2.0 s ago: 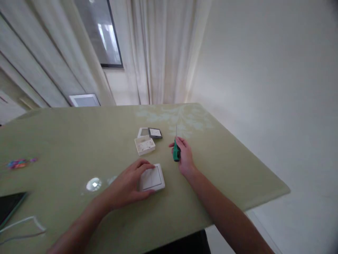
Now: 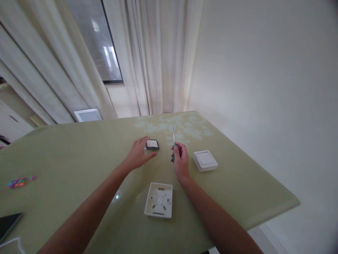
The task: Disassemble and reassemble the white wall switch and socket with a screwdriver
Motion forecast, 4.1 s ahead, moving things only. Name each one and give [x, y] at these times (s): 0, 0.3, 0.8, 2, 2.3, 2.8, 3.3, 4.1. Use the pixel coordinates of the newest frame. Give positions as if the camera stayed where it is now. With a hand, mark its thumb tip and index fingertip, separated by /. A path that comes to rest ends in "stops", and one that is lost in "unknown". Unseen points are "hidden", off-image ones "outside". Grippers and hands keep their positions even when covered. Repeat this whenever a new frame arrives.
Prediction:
green-handled screwdriver: [174, 145] [176, 146] [173, 149] [171, 152] [161, 160] [161, 163] [165, 160] [167, 159]
white socket back box: [159, 200] [159, 200] [159, 200] [155, 190] [147, 179] stops
dark-rimmed white socket panel: [152, 144] [153, 144] [158, 151] [155, 162] [144, 170] [145, 171] [146, 170] [149, 166]
left hand: [155, 154]/[152, 139] [154, 148]/[153, 141] [160, 160]/[158, 142] [151, 204]/[150, 164] [149, 188]/[140, 158] [150, 188]/[148, 167] [148, 191]/[147, 168] [148, 191]/[146, 168]
right hand: [175, 146]/[174, 145] [176, 144]/[175, 145] [165, 149]/[167, 148] [162, 157]/[166, 152] [152, 169]/[158, 163] [154, 171]/[158, 168] [157, 169]/[162, 166] [159, 170]/[165, 165]

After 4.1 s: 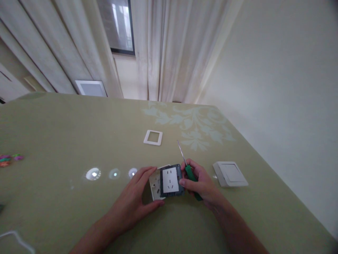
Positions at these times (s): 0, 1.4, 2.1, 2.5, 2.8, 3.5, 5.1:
green-handled screwdriver: [187, 167] [184, 168] [183, 168] [181, 170] [180, 171] [181, 172] [181, 162]
white socket back box: [160, 184] [166, 190] [165, 191] [166, 193] stops
dark-rimmed white socket panel: [171, 180] [168, 184] [165, 188] [166, 192] stops
white square cover frame: [153, 138] [153, 138] [153, 138] [153, 138] [153, 138] [153, 138] [159, 141]
left hand: [158, 197]/[158, 169] [159, 203]/[161, 171] [156, 204]/[164, 174] [158, 211]/[165, 178] [157, 210]/[164, 176] [153, 212]/[162, 175] [161, 142]/[160, 134]
right hand: [178, 181]/[182, 172] [176, 179]/[178, 172] [175, 176]/[177, 171] [173, 182]/[174, 173] [173, 183]/[173, 174] [173, 181]/[173, 174] [174, 162]/[175, 162]

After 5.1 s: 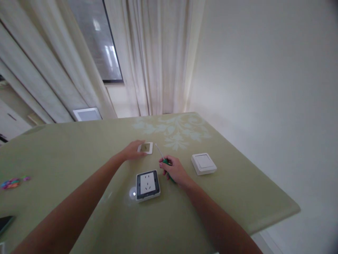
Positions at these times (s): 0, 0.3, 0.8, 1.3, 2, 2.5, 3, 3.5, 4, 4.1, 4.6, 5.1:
green-handled screwdriver: [164, 161] [165, 159] [165, 159] [167, 158] [166, 161] [168, 159] [168, 159] [168, 160] [168, 160] [168, 161] [161, 168] [159, 178]
white square cover frame: [146, 147] [149, 156] [142, 158] stops
small metal screw: hidden [148, 155] hidden hidden [140, 184] hidden hidden hidden hidden hidden hidden hidden
small metal screw: hidden [151, 154] [147, 155] [142, 157] stops
left hand: [148, 148]/[148, 142] [149, 164]/[148, 153] [145, 158]/[144, 154] [139, 156]/[139, 156] [136, 183]/[139, 183] [137, 189]/[142, 186] [139, 191]/[144, 188] [139, 188]/[144, 189] [140, 188]/[144, 188] [140, 188]/[144, 188] [140, 192]/[143, 191] [137, 191]/[142, 191]
right hand: [158, 162]/[159, 163] [159, 160]/[160, 161] [159, 161]/[160, 161] [161, 162]/[161, 160] [168, 164]/[161, 158] [170, 163]/[163, 158] [170, 163]/[163, 158] [170, 163]/[163, 158] [170, 163]/[164, 159] [170, 163]/[164, 159] [154, 195]/[154, 165] [156, 206]/[150, 176]

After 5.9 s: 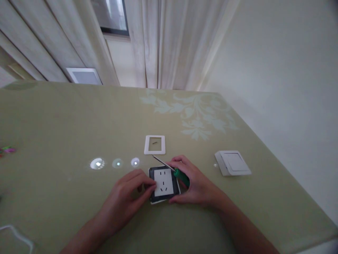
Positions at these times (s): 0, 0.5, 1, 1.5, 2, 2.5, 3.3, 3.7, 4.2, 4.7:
green-handled screwdriver: [176, 171] [176, 170] [177, 169] [179, 168] [177, 168] [175, 170] [175, 170] [163, 171] [161, 173] [150, 183]
left hand: [151, 185]/[154, 188] [151, 184]/[155, 184] [154, 201]/[157, 168] [156, 197]/[158, 167] [156, 198]/[158, 170] [154, 197]/[157, 172] [156, 196]/[158, 169] [156, 197]/[159, 171] stops
right hand: [170, 208]/[164, 166] [171, 206]/[166, 166] [171, 204]/[167, 163] [174, 203]/[169, 161] [173, 200]/[168, 162] [171, 200]/[165, 164] [170, 155]/[188, 143] [154, 161]/[158, 151] [147, 177]/[155, 163] [151, 189]/[141, 173]

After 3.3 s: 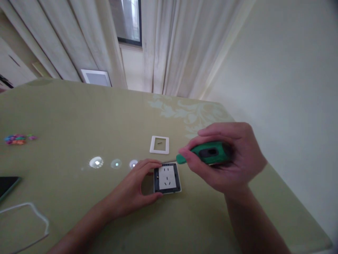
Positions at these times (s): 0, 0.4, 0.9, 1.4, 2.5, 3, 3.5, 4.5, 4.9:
green-handled screwdriver: [185, 157] [172, 162] [171, 163] [163, 168] [165, 164] [164, 164] [165, 161] [168, 168] [168, 163]
right hand: [181, 147]/[196, 136] [165, 154]/[169, 145] [159, 165]/[166, 155] [163, 174]/[156, 160] [170, 162]/[159, 143] [166, 159]/[158, 138] [169, 160]/[157, 135] [163, 168]/[161, 148] [162, 163]/[160, 147]

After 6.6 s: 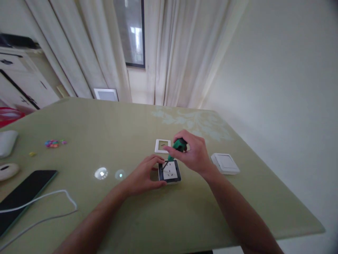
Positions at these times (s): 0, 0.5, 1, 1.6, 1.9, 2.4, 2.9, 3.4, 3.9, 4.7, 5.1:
green-handled screwdriver: [172, 156] [193, 146] [194, 149] [197, 148] [197, 148] [197, 149] [198, 147] [185, 151] [181, 147] [196, 136] [195, 136]
white socket back box: [170, 172] [171, 179] [171, 179] [171, 179] [171, 179] [171, 179] [172, 179] [164, 175] [165, 175] [167, 165] [150, 159]
dark-rimmed white socket panel: [170, 170] [172, 176] [172, 176] [172, 176] [172, 176] [172, 176] [171, 177] [163, 174] [163, 174] [158, 166] hidden
left hand: [165, 183]/[167, 167] [165, 148]/[162, 150] [165, 144]/[166, 146] [176, 171]/[178, 173] [176, 174]/[175, 178] [177, 173]/[174, 177] [172, 187]/[176, 165] [163, 185]/[168, 163] [163, 187]/[168, 163] [163, 178]/[161, 152] [140, 151]/[155, 147]
right hand: [167, 144]/[177, 142] [207, 139]/[205, 146] [206, 139]/[206, 147] [210, 139]/[210, 148] [210, 139]/[210, 148] [210, 140]/[210, 148] [211, 139]/[211, 146] [179, 139]/[183, 141] [176, 135]/[180, 138] [213, 114]/[212, 121] [211, 115]/[211, 121]

